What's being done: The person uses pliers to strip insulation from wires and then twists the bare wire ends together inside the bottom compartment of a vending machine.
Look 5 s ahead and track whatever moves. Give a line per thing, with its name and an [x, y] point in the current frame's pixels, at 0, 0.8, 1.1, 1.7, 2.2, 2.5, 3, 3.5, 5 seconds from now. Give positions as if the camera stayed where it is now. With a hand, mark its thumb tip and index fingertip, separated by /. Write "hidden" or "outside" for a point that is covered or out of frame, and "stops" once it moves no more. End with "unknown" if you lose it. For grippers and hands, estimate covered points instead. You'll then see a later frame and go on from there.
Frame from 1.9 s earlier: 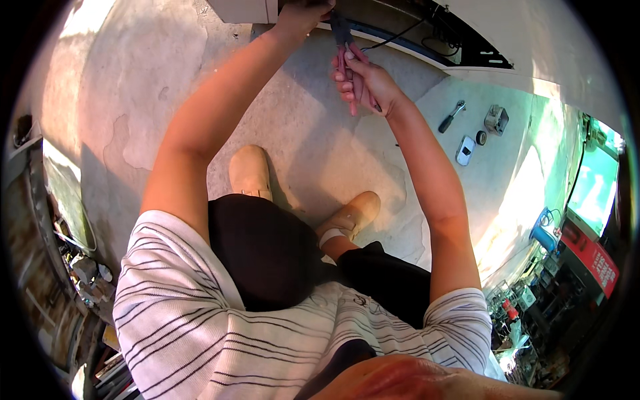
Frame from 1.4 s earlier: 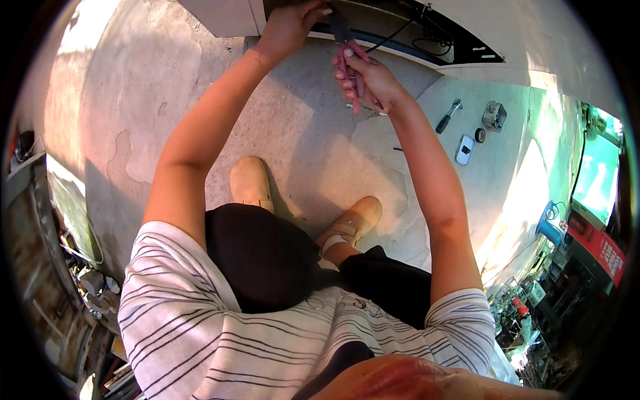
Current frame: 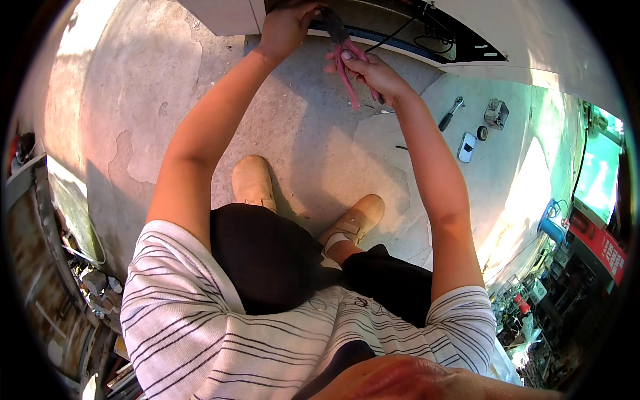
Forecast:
pink-handled pliers: [345, 47] [346, 43] [346, 44] [347, 45] [345, 43] [347, 36] [337, 25] [347, 41] [324, 22]
left hand: [316, 7]/[324, 3] [314, 9]/[324, 0] [311, 10]/outside [311, 13]/[322, 3] [311, 11]/[321, 2] [310, 6]/[317, 1] outside [328, 4]/outside outside/[312, 2]
right hand: [342, 56]/[330, 57] [345, 53]/[330, 54] [344, 52]/[330, 55] [346, 53]/[331, 55] [344, 47]/[332, 55] [340, 45]/[336, 56] [325, 35]/[326, 43] [341, 44]/[332, 52] [322, 18]/[311, 22]

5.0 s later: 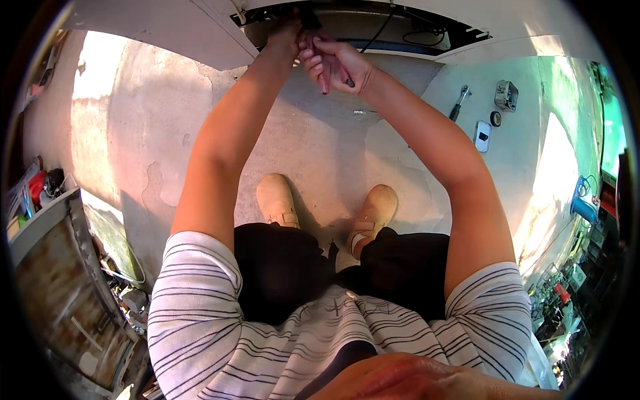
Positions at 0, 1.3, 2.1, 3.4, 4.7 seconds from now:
pink-handled pliers: [317, 42] [326, 56] [325, 54] [399, 144] [391, 125]
left hand: [290, 14]/[306, 23] [296, 29]/[296, 21] [287, 18]/[287, 16] [376, 178]/[383, 170] [290, 37]/[286, 30]
right hand: [313, 39]/[303, 46] [330, 64]/[317, 69] [330, 67]/[334, 66] [503, 91]/[474, 63] [390, 149]/[387, 135]

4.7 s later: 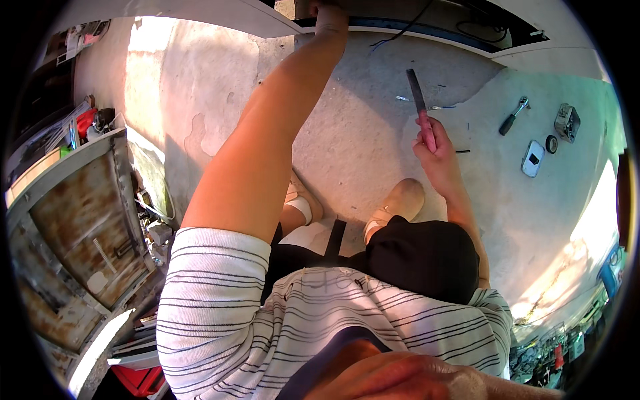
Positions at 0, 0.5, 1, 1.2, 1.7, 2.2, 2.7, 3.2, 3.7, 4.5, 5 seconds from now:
pink-handled pliers: [423, 116] [413, 81] [376, 44] [379, 44] [374, 40] [371, 38] [369, 38] [369, 38] [371, 39] [370, 43] [370, 49]
short black wire: hidden [332, 5] [327, 6] [331, 9] [336, 19] [333, 20] [331, 21] [332, 22] [333, 20] hidden hidden
left hand: [331, 11]/[327, 4] [328, 13]/[334, 9] [329, 13]/[332, 15] [331, 14]/[331, 17] [326, 16]/[325, 21] [324, 15]/[327, 19] [324, 16]/[327, 19] [327, 17]/[329, 19] [323, 13]/[328, 17] [327, 15]/[328, 17] [332, 14]/[333, 14]
right hand: [416, 142]/[417, 127] [403, 94]/[396, 92] [377, 58]/[371, 57] [379, 61]/[376, 59] [377, 55]/[370, 39] [377, 54]/[369, 38] [379, 53]/[369, 37] [379, 54]/[366, 38] [377, 56]/[370, 38] [371, 54]/[369, 49] [367, 59]/[374, 66]

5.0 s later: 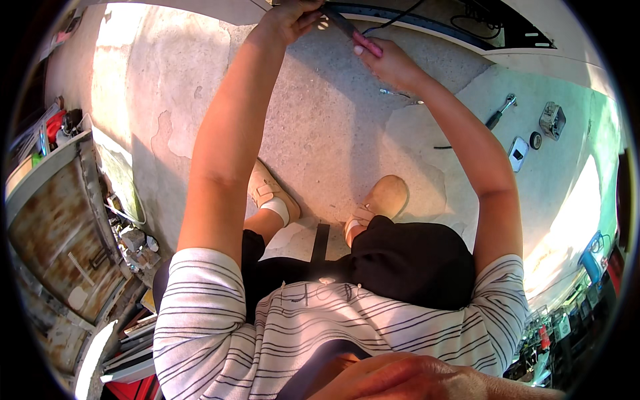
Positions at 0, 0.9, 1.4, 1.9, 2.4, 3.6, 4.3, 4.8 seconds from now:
pink-handled pliers: [357, 38] [361, 32] [369, 32] [374, 36] [364, 33] [352, 19] [355, 18] [362, 13]
right hand: [354, 49]/[360, 56] [360, 45]/[366, 49] [352, 37]/[349, 37] [366, 40]/[357, 40] [353, 44]/[344, 42] [347, 33]/[339, 29] [349, 26]/[344, 28] [352, 21]/[349, 25]

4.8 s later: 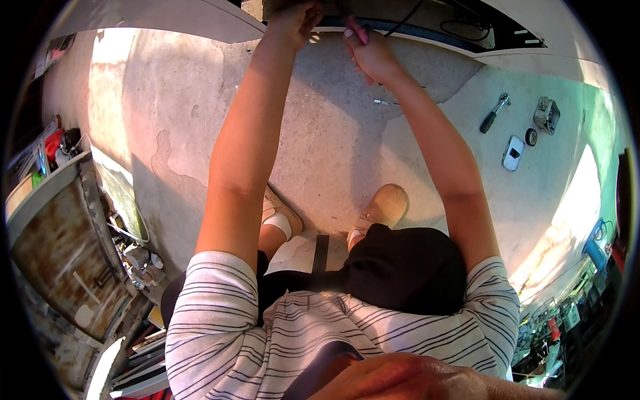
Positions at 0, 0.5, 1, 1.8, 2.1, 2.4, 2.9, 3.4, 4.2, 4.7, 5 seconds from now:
pink-handled pliers: [353, 24] [361, 45] [359, 43] [357, 42] [359, 43] [355, 45] [358, 48] [360, 45] stops
short black wire: hidden [307, 4] [315, 13] [315, 16] [316, 15] [313, 14] [324, 11] [325, 9] [314, 11] stops
left hand: outside [303, 8]/[307, 4] [308, 13]/[312, 8] [311, 11]/[314, 3] [313, 10]/[316, 3] [310, 12]/[312, 2] [317, 3]/[321, 4] [313, 6]/[316, 8] [307, 7]/[311, 7] stops
right hand: [344, 33]/[341, 37] [358, 57]/[351, 46] [367, 57]/[368, 45] [366, 55]/[363, 42] [363, 54]/[359, 41] [352, 56]/[352, 60] [351, 57]/[343, 57] [356, 56]/[351, 51] stops

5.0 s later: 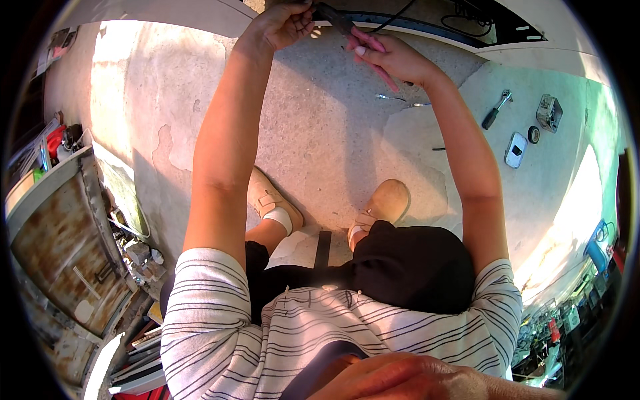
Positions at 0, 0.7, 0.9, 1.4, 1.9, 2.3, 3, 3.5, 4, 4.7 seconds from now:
left hand: [302, 2]/[310, 1] outside/[311, 1] outside/[310, 0] [301, 0]/[307, 0] [302, 1]/[307, 0] [302, 1]/[308, 0] [302, 0]/[308, 1] [313, 3]/[316, 2] [312, 10]/[314, 11] [312, 9]/[316, 11]
right hand: [354, 48]/[350, 48] [354, 48]/[348, 45] [353, 48]/[346, 44] [353, 47]/[346, 42] [353, 51]/[348, 48] [352, 49]/[347, 52] [350, 49]/[350, 40] [366, 45]/[372, 36] [368, 52]/[372, 40] [352, 60]/[350, 64]

